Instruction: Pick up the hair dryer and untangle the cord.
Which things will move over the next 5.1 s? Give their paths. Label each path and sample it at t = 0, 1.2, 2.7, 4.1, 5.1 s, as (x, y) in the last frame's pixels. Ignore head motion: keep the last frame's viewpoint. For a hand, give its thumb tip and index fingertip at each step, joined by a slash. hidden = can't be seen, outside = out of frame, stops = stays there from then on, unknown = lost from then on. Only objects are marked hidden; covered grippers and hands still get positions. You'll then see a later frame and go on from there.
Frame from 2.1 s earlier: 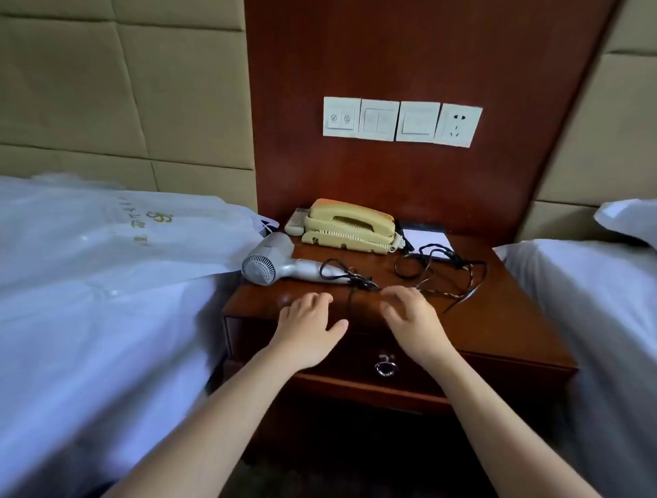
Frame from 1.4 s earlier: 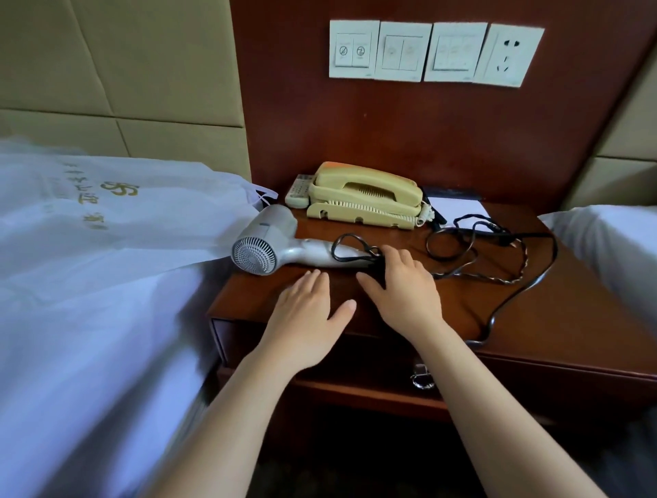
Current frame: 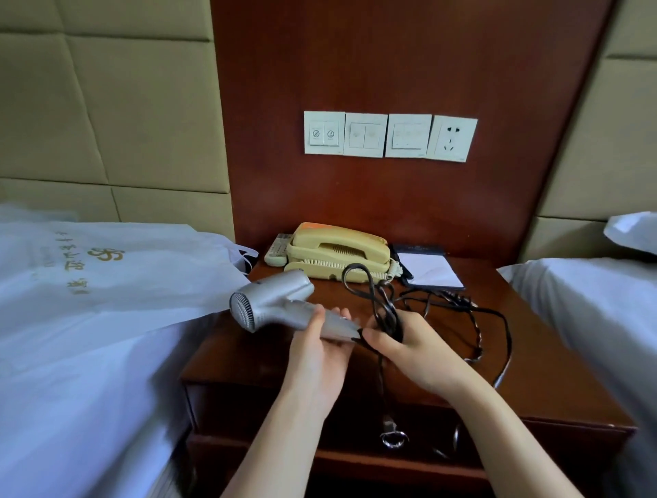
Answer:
silver hair dryer: (287, 308) (289, 280) (251, 288) (277, 263) (236, 272)
black hair dryer cord: (431, 313) (436, 328) (438, 333) (450, 342) (432, 356)
left hand: (323, 304)/(334, 303) (320, 307)/(310, 308) (281, 300)/(282, 305) (283, 319)/(276, 290) (271, 290)/(259, 287)
right hand: (360, 330)/(369, 342) (388, 328)/(399, 340) (413, 392)/(411, 373) (371, 351)/(406, 375) (305, 407)/(309, 369)

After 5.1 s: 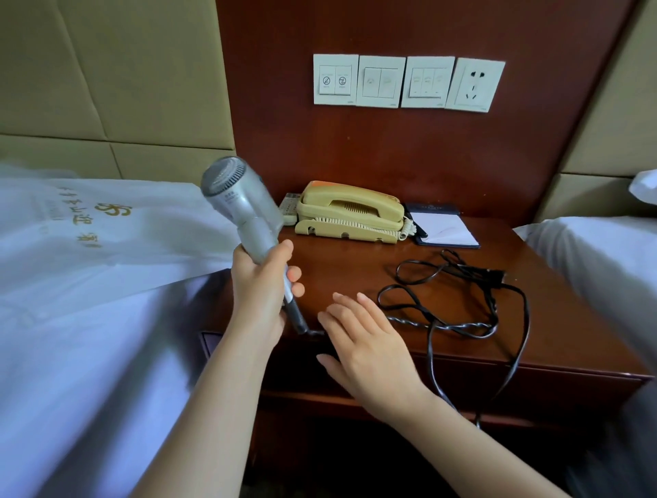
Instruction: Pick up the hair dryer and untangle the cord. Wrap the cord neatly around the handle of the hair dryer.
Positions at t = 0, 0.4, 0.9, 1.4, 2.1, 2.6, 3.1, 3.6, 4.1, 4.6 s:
silver hair dryer: (251, 224) (210, 226) (216, 196) (314, 228) (420, 299) (398, 267) (375, 234) (341, 238) (357, 254) (349, 240)
black hair dryer cord: (452, 308) (449, 302) (459, 310) (420, 272) (471, 289) (418, 294) (436, 332) (471, 350) (435, 371) (404, 311)
left hand: (288, 242)/(276, 240) (248, 241)/(234, 240) (248, 243)/(219, 223) (312, 283)/(299, 258) (414, 300)/(392, 318) unknown
right hand: (325, 356)/(327, 321) (335, 337)/(357, 342) (364, 339)/(410, 356) (423, 262)/(453, 287) (452, 246)/(510, 261) (464, 257)/(489, 277) (443, 285)/(460, 319) (417, 306)/(413, 328) (366, 288)/(369, 303) (347, 316)/(358, 313)

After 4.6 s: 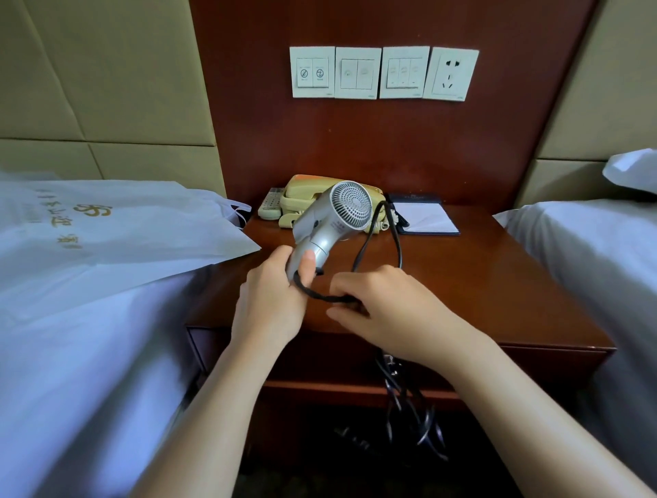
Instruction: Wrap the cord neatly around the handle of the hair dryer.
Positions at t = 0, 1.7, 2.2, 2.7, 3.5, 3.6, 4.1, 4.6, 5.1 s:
silver hair dryer: (324, 231) (360, 255) (418, 309) (328, 216) (338, 230) (341, 233) (336, 230) (323, 232) (313, 224)
black hair dryer cord: (380, 298) (463, 258) (455, 239) (411, 298) (384, 257) (379, 255) (356, 288) (319, 327) (324, 324)
left hand: (308, 243)/(303, 269) (330, 269)/(331, 287) (360, 300)/(367, 337) (297, 239)/(322, 255) (325, 257)/(321, 253) (340, 274)/(318, 263) (322, 261)/(309, 255) (319, 255)/(299, 257) (310, 245)/(293, 257)
right hand: (323, 304)/(333, 301) (450, 252)/(466, 256) (465, 269)/(462, 270) (407, 315)/(409, 321) (391, 253)/(395, 261) (382, 250)/(390, 263) (337, 289)/(353, 286) (372, 299)/(367, 279) (338, 302)/(334, 326)

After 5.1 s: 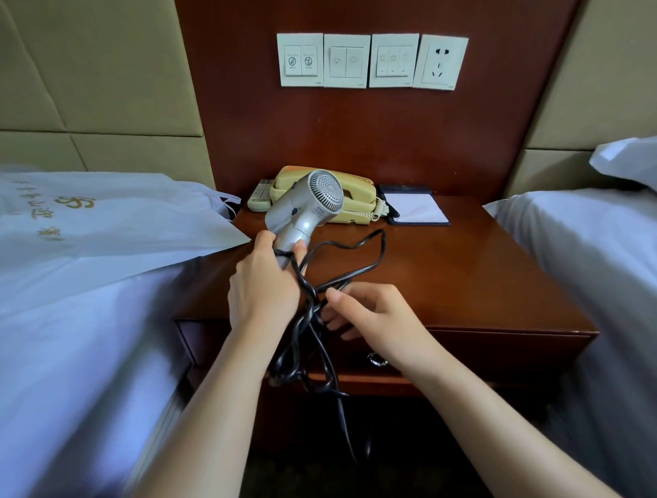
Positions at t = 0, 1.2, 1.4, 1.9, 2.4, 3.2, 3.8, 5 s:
silver hair dryer: (302, 214) (298, 229) (302, 227) (319, 212) (305, 217) (230, 215) (290, 211) (308, 205)
black hair dryer cord: (313, 313) (342, 300) (322, 298) (339, 307) (344, 300) (331, 276) (356, 269) (405, 249)
left hand: (299, 235)/(281, 248) (297, 251)/(278, 252) (303, 248)/(284, 253) (314, 238)/(305, 250) (301, 238)/(286, 250) (225, 245)/(210, 253) (292, 242)/(271, 242) (308, 236)/(291, 234)
right hand: (327, 291)/(323, 315) (395, 252)/(381, 255) (368, 264)/(354, 286) (328, 280)/(310, 289) (381, 265)/(380, 289) (434, 256)/(428, 276) (304, 282)/(318, 312) (456, 209)/(443, 210)

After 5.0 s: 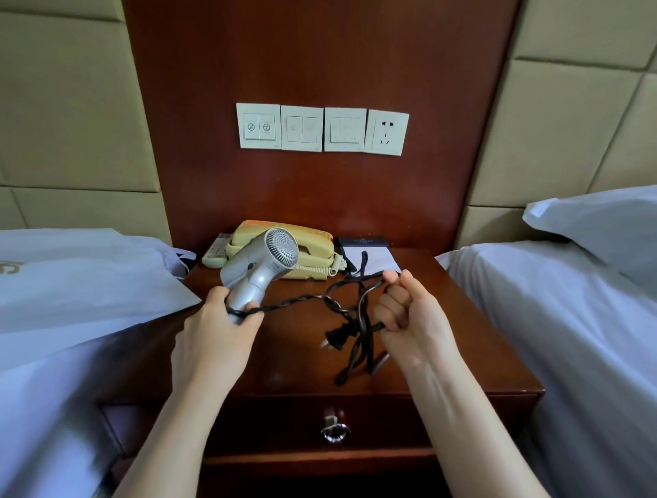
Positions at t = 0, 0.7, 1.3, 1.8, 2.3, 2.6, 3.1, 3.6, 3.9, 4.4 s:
silver hair dryer: (257, 269) (226, 267) (263, 294) (271, 284) (274, 288) (258, 286) (259, 286) (279, 287) (285, 287) (292, 289)
black hair dryer cord: (354, 313) (343, 301) (308, 410) (323, 377) (355, 341) (335, 360) (307, 359) (309, 352) (301, 355) (301, 361)
left hand: (256, 301)/(239, 298) (229, 299)/(210, 300) (265, 315)/(237, 310) (267, 310)/(249, 311) (259, 317)/(251, 311) (242, 315)/(237, 313) (242, 314)/(248, 320) (276, 310)/(264, 301) (308, 321)/(273, 294) (308, 335)/(279, 298)
right hand: (400, 272)/(387, 275) (421, 270)/(400, 270) (337, 341)/(321, 329) (273, 370)/(295, 391) (321, 345)/(331, 346) (306, 362)/(309, 345) (291, 365)/(303, 363) (310, 326)/(309, 345) (299, 331)/(300, 351) (307, 325)/(303, 360)

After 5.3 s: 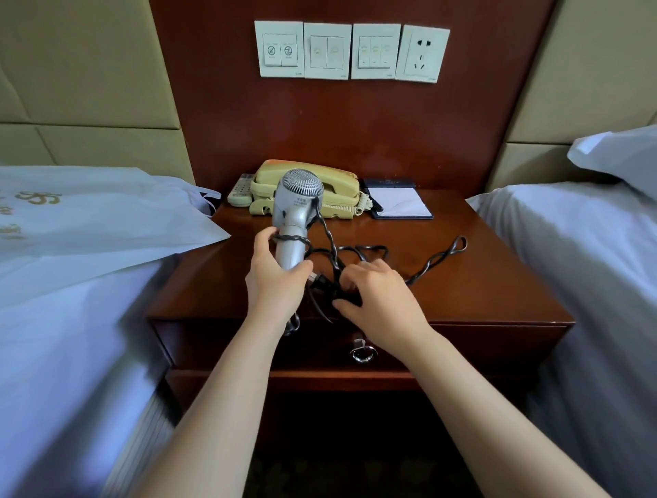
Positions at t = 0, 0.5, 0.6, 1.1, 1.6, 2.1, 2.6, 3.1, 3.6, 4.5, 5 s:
silver hair dryer: (295, 213) (314, 224) (319, 224) (332, 234) (332, 231) (339, 241) (320, 227) (360, 219) (356, 222) (332, 202) (248, 201)
black hair dryer cord: (344, 269) (348, 262) (351, 261) (357, 269) (361, 271) (353, 284) (385, 268) (347, 315) (366, 267) (368, 273) (308, 288)
left hand: (308, 261)/(278, 224) (344, 275)/(301, 225) (345, 278)/(303, 228) (341, 286)/(320, 242) (326, 261)/(321, 251) (328, 268)/(322, 266) (316, 262)/(309, 258) (345, 278)/(341, 272) (337, 272)/(329, 280) (320, 255)/(324, 257) (275, 241)/(275, 244)
right hand: (334, 293)/(342, 281) (345, 304)/(355, 300) (345, 287)/(357, 292) (341, 283)/(359, 302) (358, 268)/(376, 293) (339, 320)/(359, 336) (384, 272)/(410, 294) (334, 260)/(341, 210) (401, 227)/(406, 203) (350, 265)/(349, 283) (357, 275)/(384, 305)

